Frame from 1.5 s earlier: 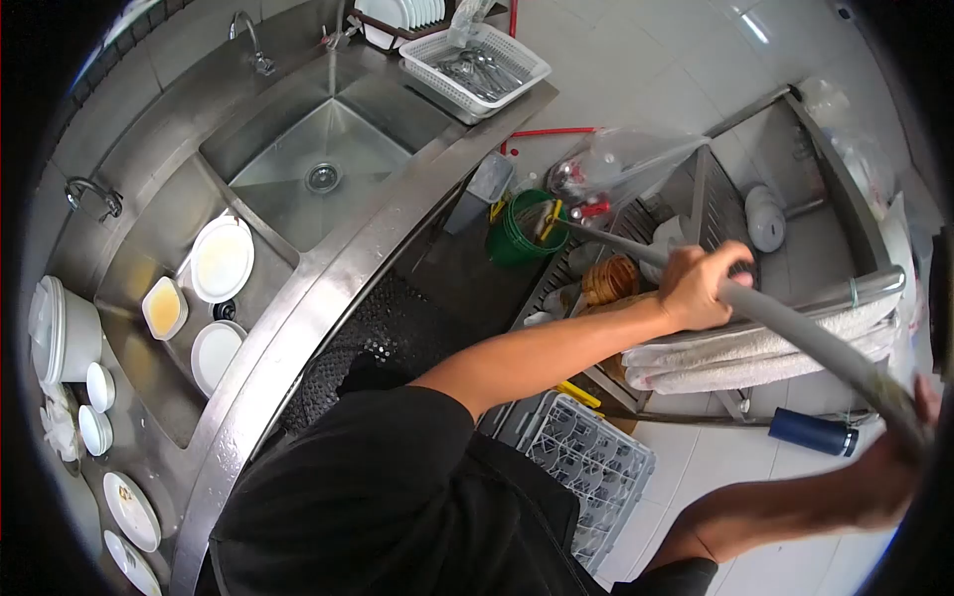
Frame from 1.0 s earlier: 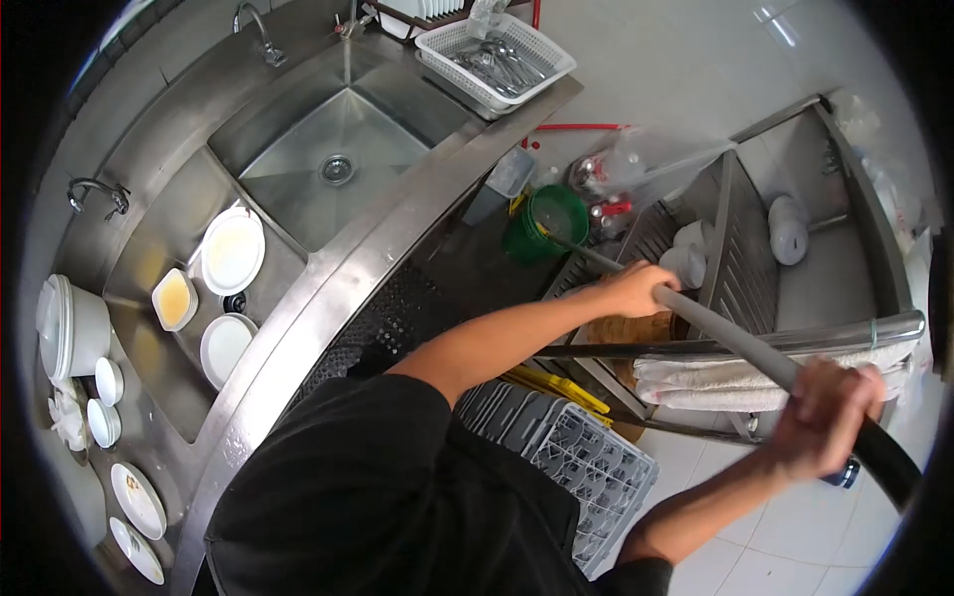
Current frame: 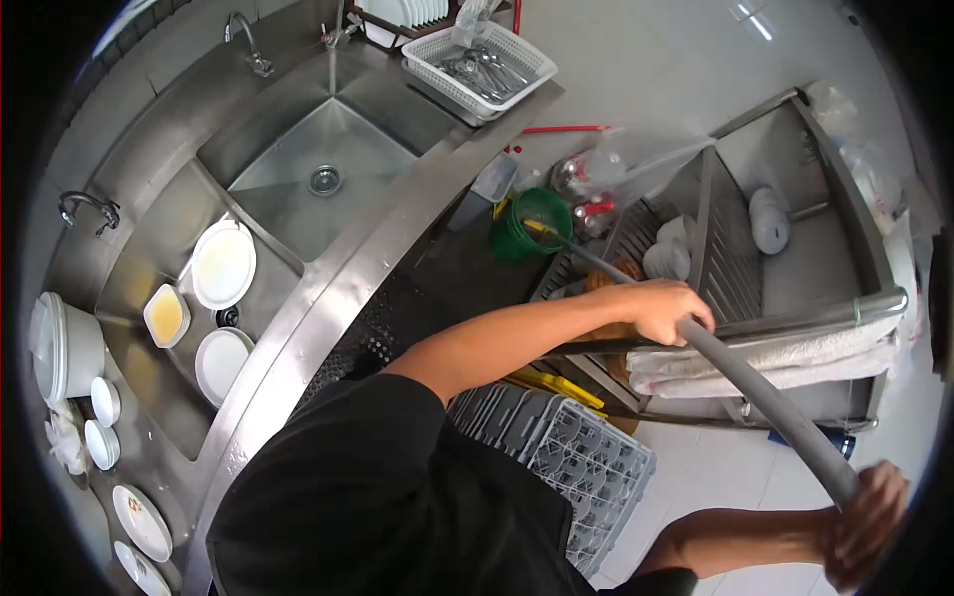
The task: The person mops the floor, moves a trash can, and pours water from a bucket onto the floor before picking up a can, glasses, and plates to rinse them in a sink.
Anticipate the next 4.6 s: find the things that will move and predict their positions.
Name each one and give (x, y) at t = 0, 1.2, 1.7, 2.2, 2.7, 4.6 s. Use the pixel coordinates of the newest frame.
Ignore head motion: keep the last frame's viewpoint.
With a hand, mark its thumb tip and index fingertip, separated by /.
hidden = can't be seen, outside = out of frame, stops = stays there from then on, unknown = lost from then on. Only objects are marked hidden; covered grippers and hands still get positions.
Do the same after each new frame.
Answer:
mop with gray handle and yellow clamp: (687, 326) (694, 315) (669, 299) (687, 305) (629, 264) (591, 358)
left hand: (682, 344)/(709, 332) (688, 339)/(708, 333) (669, 284)/(665, 268) (682, 329)/(710, 327) (629, 282)/(615, 249) (563, 290)/(565, 255)

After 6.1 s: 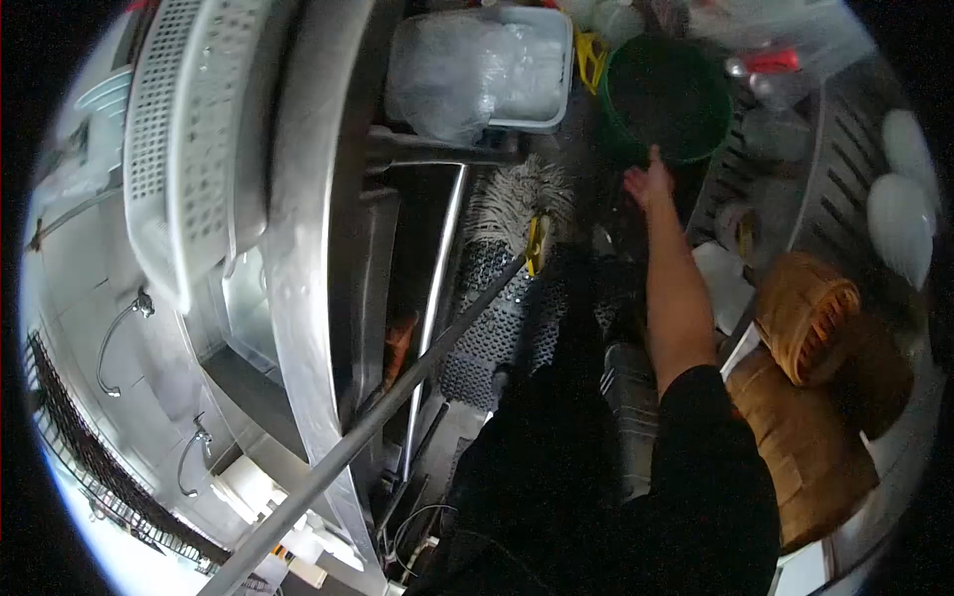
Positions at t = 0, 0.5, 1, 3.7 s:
mop with gray handle and yellow clamp: hidden hidden (369, 413) outside
green plastic bucket: (665, 101) (657, 139) (647, 181) (503, 518)

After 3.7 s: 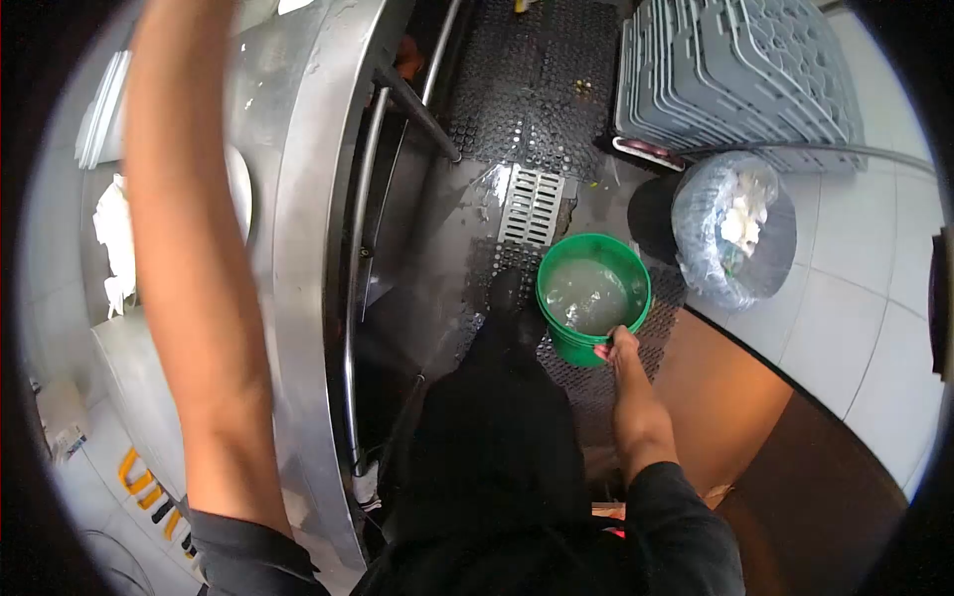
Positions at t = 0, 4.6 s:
green plastic bucket: (592, 297) (547, 264)
right hand: (611, 334)/(610, 337) (518, 219)/(537, 218)

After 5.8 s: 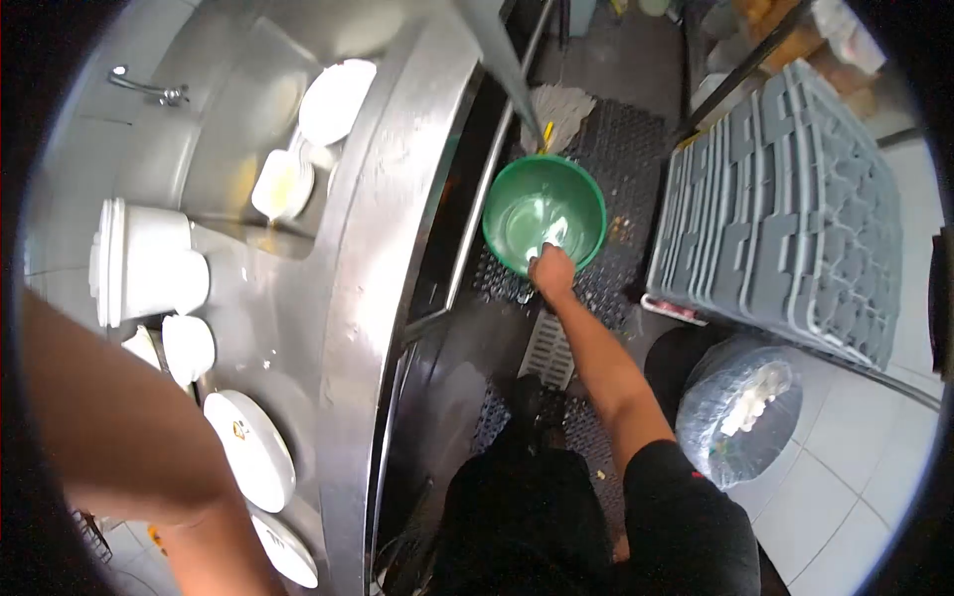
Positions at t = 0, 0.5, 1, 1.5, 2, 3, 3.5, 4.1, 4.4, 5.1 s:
mop with gray handle and yellow clamp: (504, 67) outside hidden (836, 118) (833, 549) outside outside hidden hidden hidden
metal fork: hidden hidden (264, 532) (264, 532) (264, 532) (264, 532) (264, 532) (264, 532) (264, 532) (171, 545)
right hand: (536, 260)/(544, 257) (505, 30)/(513, 13) unknown

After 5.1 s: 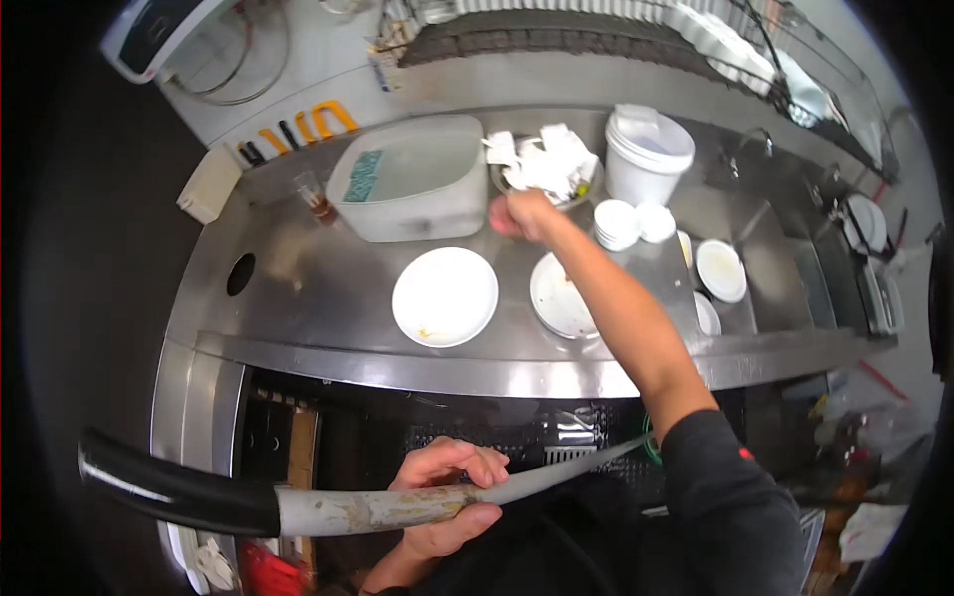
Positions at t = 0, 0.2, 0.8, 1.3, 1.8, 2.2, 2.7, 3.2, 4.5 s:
mop with gray handle and yellow clamp: (522, 484) (535, 467) (671, 441) (742, 455) (714, 475) (710, 457) (792, 429) (859, 367) (869, 362)
metal fork: (456, 185) (454, 149) hidden hidden hidden hidden hidden hidden hidden
white plate with orange smear: (444, 297) (444, 297) (444, 297) (444, 297) (444, 297) (466, 308) (743, 244) (746, 278) (724, 267)
chrome gooseneck faucet: (750, 137) (750, 137) (750, 137) (750, 137) (750, 137) (750, 137) (750, 137) (750, 137) (724, 125)
left hand: (503, 518)/(464, 446) (501, 498)/(481, 443) (547, 462)/(543, 400) (730, 517)/(722, 455) (664, 576)/(640, 530) outside/(657, 548) (864, 508)/(851, 481) unknown
right hand: (495, 201)/(491, 207) (520, 174)/(530, 176) (625, 296)/(621, 297) (651, 281)/(650, 283) (498, 305)/(505, 314) (511, 300)/(505, 307) (772, 226)/(764, 228) (755, 256)/(751, 258) (765, 140)/(762, 122)

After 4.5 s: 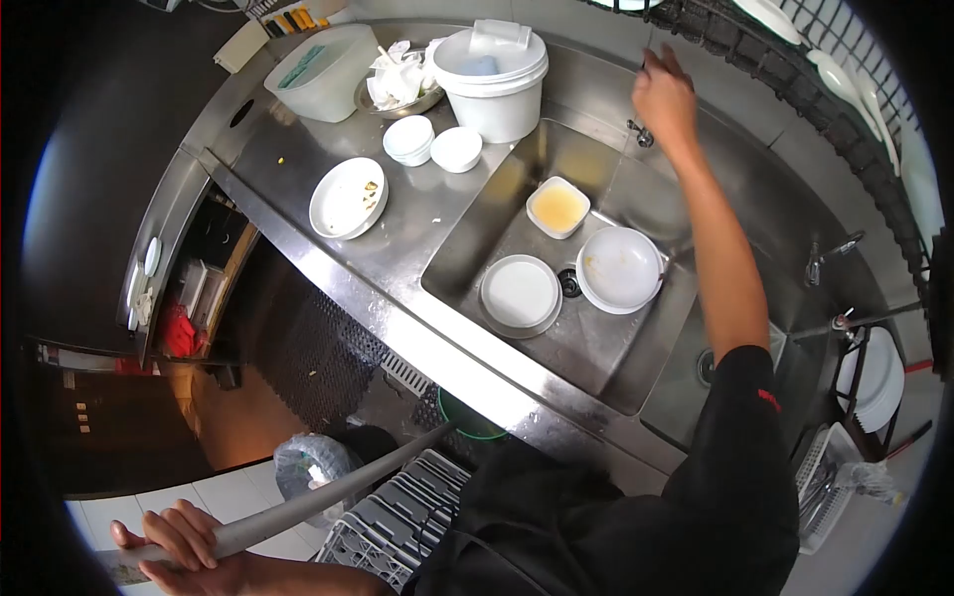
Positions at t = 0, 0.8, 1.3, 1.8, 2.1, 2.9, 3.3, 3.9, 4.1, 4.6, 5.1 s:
mop with gray handle and yellow clamp: (350, 484) (350, 475) (349, 461) (358, 459) (373, 455) (358, 447) (301, 443) (317, 401) (319, 391) (283, 370) (274, 389)
white plate with orange smear: (620, 267) (620, 267) (620, 267) (620, 267) (620, 267) (620, 267) (620, 267) (620, 267) (613, 266) (602, 293) (558, 299)
chrome gooseneck faucet: (647, 67) (682, 79) (682, 79) (682, 79) (682, 79) (672, 77) (664, 83) (656, 86) stops
left hand: (150, 565)/(117, 513) (146, 556)/(119, 506) (134, 538)/(117, 491) (139, 549)/(139, 526) (144, 552)/(147, 538) (139, 543)/(135, 510) (140, 527)/(132, 499) (116, 473)/(111, 457) (109, 456)/(99, 432) (102, 370)/(115, 385) (104, 423)/(97, 388)
right hand: (646, 77)/(657, 51) (624, 169)/(634, 160) (656, 130)/(654, 135) (649, 268)/(653, 267) (637, 291)/(642, 294) (698, 88)/(698, 84) (671, 121)/(667, 125) (601, 290)/(607, 293) (604, 292)/(603, 297) (627, 296)/(630, 299) (570, 282)/(572, 283)

